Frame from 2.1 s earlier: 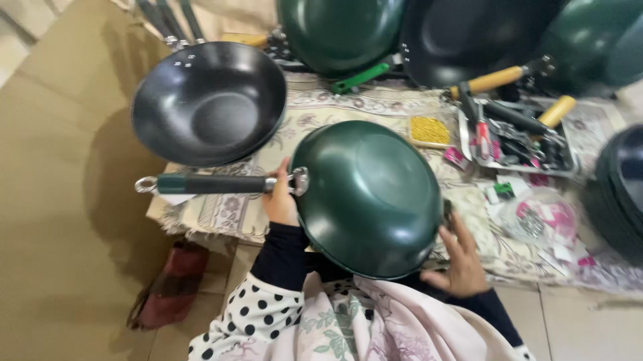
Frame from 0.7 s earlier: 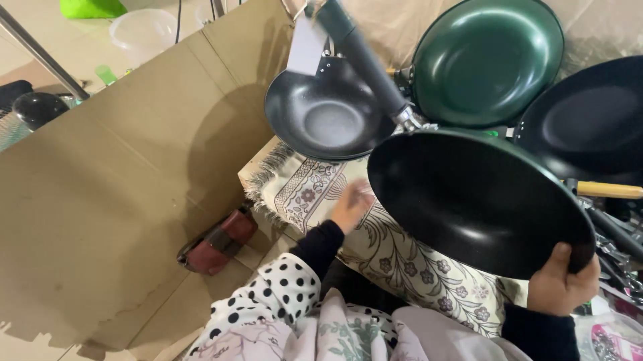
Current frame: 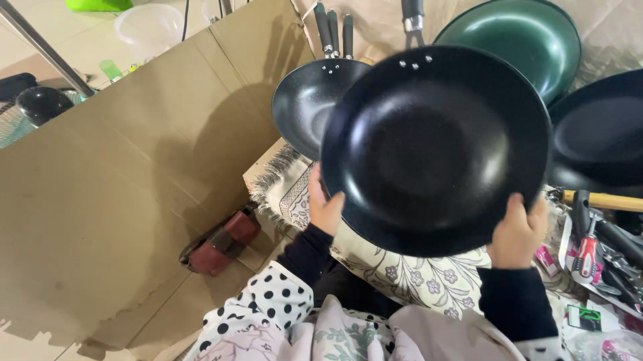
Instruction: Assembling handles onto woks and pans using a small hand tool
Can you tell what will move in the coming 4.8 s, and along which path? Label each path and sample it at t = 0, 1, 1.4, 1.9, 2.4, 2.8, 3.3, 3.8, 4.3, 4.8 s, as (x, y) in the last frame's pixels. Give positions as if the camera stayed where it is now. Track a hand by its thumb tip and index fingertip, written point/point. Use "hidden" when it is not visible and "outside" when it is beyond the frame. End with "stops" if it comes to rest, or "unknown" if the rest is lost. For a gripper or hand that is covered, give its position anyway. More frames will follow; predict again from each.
green and black wok with grey handle: (435, 150) (357, 108) (353, 106) (352, 111) (352, 110) (348, 110) (342, 117) stops
left hand: (340, 195)/(321, 162) (288, 129)/(272, 103) (288, 123)/(272, 99) (288, 120)/(273, 98) (289, 119)/(274, 97) (288, 131)/(273, 109) (303, 142)/(284, 133) (376, 223)/(371, 202) (429, 303)/(445, 287) (435, 303)/(444, 291)
right hand: (519, 198)/(519, 190) (405, 143)/(435, 115) (401, 136)/(423, 113) (402, 143)/(416, 127) (403, 142)/(411, 128) (402, 140)/(412, 130) (405, 159)/(416, 153) (410, 211)/(411, 201) (435, 299)/(441, 279) (451, 295)/(455, 286)

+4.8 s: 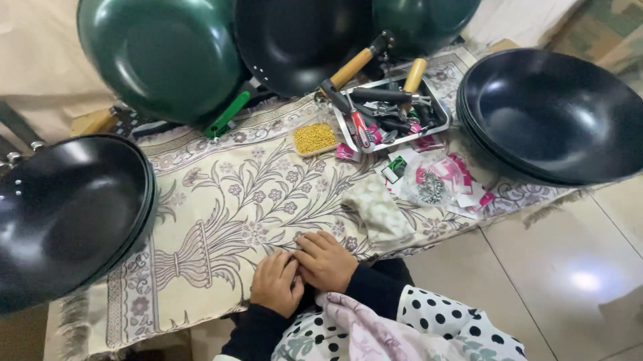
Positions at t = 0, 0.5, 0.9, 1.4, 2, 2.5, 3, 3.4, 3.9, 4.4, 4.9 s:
green and black wok without handle: (558, 115) (558, 115) (558, 115) (558, 115) (559, 115) (554, 118) (585, 98) (513, 127) (331, 183) (267, 212) (265, 208)
left hand: (299, 275)/(297, 260) (316, 271)/(315, 255) (416, 237)/(425, 214) (482, 180)/(482, 144) (513, 131)/(473, 131) (498, 137)/(471, 122) (496, 140)/(474, 112) (428, 183)/(419, 153) (287, 260)/(259, 231) (237, 286)/(208, 264) (237, 279)/(202, 266)
right hand: (297, 263)/(295, 253) (324, 263)/(319, 257) (480, 200)/(485, 187) (538, 173)/(540, 167) (546, 166)/(547, 165) (619, 160)/outside (609, 178)/outside (559, 223)/(603, 193) (393, 247)/(413, 218) (332, 254)/(352, 225) (330, 249)/(348, 220)

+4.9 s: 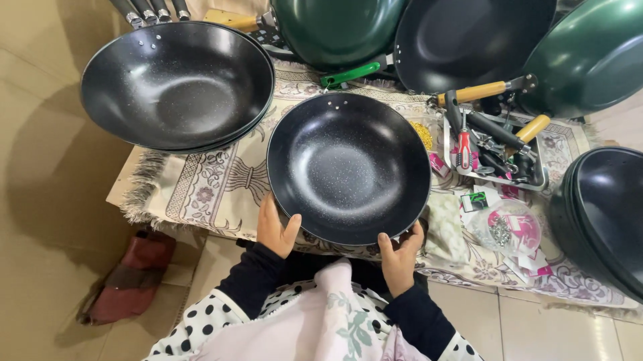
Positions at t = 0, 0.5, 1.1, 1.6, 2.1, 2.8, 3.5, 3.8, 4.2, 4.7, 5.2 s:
left hand: (300, 215)/(276, 188) (299, 223)/(275, 190) (300, 224)/(278, 189) (300, 220)/(278, 187) (301, 221)/(278, 188) (304, 220)/(281, 187) (304, 220)/(279, 187) (307, 218)/(281, 186) (308, 221)/(281, 188) (306, 215)/(285, 186) (291, 180)/(276, 157)
right hand: (385, 235)/(413, 219) (387, 239)/(414, 217) (389, 238)/(417, 216) (389, 237)/(417, 214) (392, 236)/(419, 215) (389, 237)/(419, 215) (390, 238)/(419, 215) (395, 236)/(422, 213) (414, 212)/(420, 205) (424, 175)/(434, 163) (422, 156)/(427, 149)

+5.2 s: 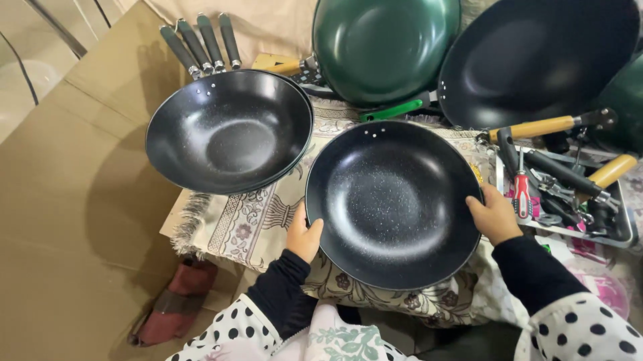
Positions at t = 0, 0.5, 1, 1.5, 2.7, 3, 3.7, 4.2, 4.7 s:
green and black wok without handle: (394, 205) (392, 197) (392, 165) (401, 184) (409, 272) (414, 263) (413, 259) (403, 261) (388, 263)
left hand: (322, 218)/(308, 194) (318, 214)/(306, 190) (303, 195)/(294, 177) (296, 208)/(289, 205) (387, 327)/(418, 309) (393, 325)/(413, 300) (392, 319)/(410, 300) (387, 320)/(409, 305) (379, 321)/(405, 305)
right hand: (466, 194)/(471, 186) (468, 193)/(471, 183) (464, 177)/(480, 170) (455, 180)/(467, 177) (481, 243)/(451, 216) (570, 209)/(565, 196) (561, 208)/(569, 203) (571, 206)/(573, 208) (566, 205)/(564, 205)

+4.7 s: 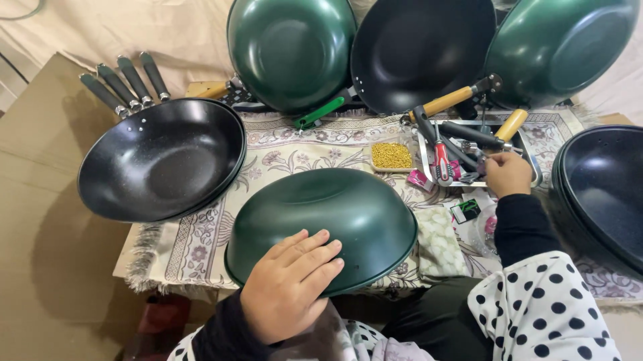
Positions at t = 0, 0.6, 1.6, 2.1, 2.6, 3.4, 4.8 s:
metal handle bracket: (484, 162) (433, 160) (378, 242) (376, 250) (372, 254) (371, 275) (369, 277)
left hand: (323, 286)/(341, 264) (335, 287)/(346, 263) (345, 277)/(360, 259) (346, 271)/(357, 261) (342, 282)/(345, 250) (344, 280)/(349, 255) (341, 281)/(336, 265)
right hand: (489, 159)/(489, 160) (446, 171)/(444, 169) (376, 276)/(369, 262) (403, 242)/(383, 235) (399, 268)/(394, 257) (389, 281)/(377, 272) (384, 287)/(369, 276)

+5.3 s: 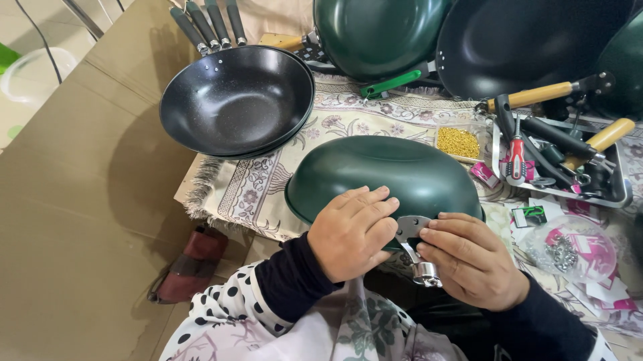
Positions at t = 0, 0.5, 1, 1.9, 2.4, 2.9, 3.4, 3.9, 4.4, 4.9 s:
green and black wok without handle: (384, 193) (386, 192) (387, 191) (387, 189) (389, 189) (391, 190) (392, 192) (393, 190) (393, 189) (401, 190)
left hand: (389, 248)/(389, 228) (400, 231)/(403, 230) (395, 231)/(399, 228) (392, 233)/(396, 230) (396, 234)/(400, 231) (399, 235)/(403, 229) (398, 237)/(405, 234) (403, 240)/(408, 235) (396, 240)/(407, 235) (402, 241)/(409, 237)
right hand: (430, 261)/(419, 249) (426, 262)/(418, 249) (424, 262)/(425, 246) (423, 262)/(439, 245) (424, 260)/(423, 244) stops

